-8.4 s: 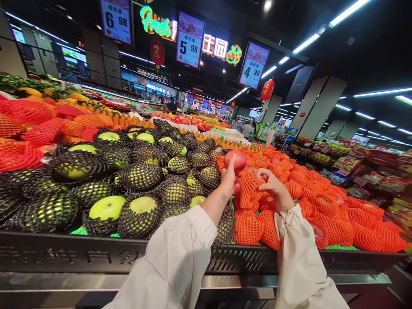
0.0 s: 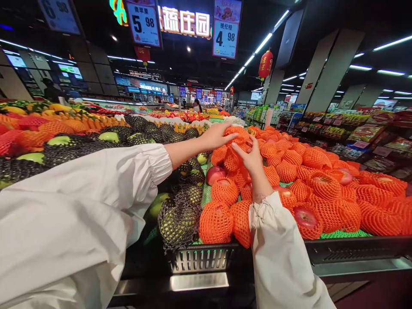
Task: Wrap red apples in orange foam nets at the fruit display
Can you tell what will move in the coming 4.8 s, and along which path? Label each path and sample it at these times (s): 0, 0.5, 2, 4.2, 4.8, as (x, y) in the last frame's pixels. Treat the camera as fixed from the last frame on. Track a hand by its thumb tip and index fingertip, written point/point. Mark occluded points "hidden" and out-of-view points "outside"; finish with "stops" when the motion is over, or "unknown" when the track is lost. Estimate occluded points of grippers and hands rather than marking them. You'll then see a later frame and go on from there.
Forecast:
red apple: (216, 175) (220, 174) (219, 131) (218, 144) (218, 160)
orange foam net: (237, 137) (245, 153) hidden (220, 145) (244, 167)
left hand: (236, 136)/(232, 131) (211, 187)/(222, 171) (214, 120)/(228, 132) (223, 141)/(220, 139) (212, 172)/(221, 154)
right hand: (236, 144)/(245, 135) (259, 150)/(271, 138) unknown

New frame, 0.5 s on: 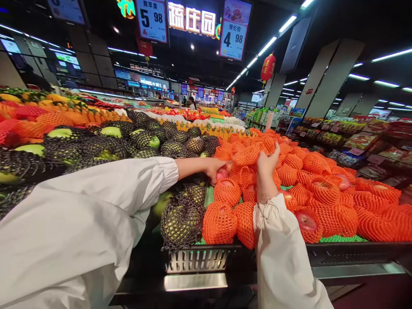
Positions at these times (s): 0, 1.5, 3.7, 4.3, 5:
red apple: (222, 174) (225, 132) (223, 145) (222, 160) (163, 165)
orange foam net: (248, 154) hidden (224, 146) (248, 169) hidden
left hand: (213, 187)/(224, 171) (221, 121)/(233, 134) (228, 142)/(224, 140) (215, 172)/(224, 155) (171, 180)/(167, 149)

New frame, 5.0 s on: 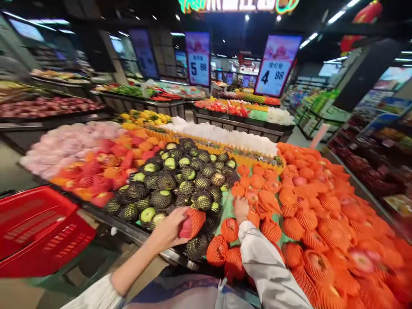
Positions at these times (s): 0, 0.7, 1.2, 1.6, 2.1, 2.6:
red-yellow apple: hidden (310, 294) (289, 259) (243, 232) (241, 248) hidden
orange foam net: hidden outside (289, 305) (257, 246) (258, 242) (252, 233)
left hand: (189, 234)/(190, 216) (232, 213)/(241, 202) (240, 219)/(246, 206) (246, 244)/(244, 221) (233, 249)/(246, 245) unknown
right hand: (236, 207)/(239, 199) (317, 294)/(312, 291) (286, 260)/(291, 255) (242, 243)/(251, 222) (264, 236)/(270, 219) (261, 230)/(258, 228)

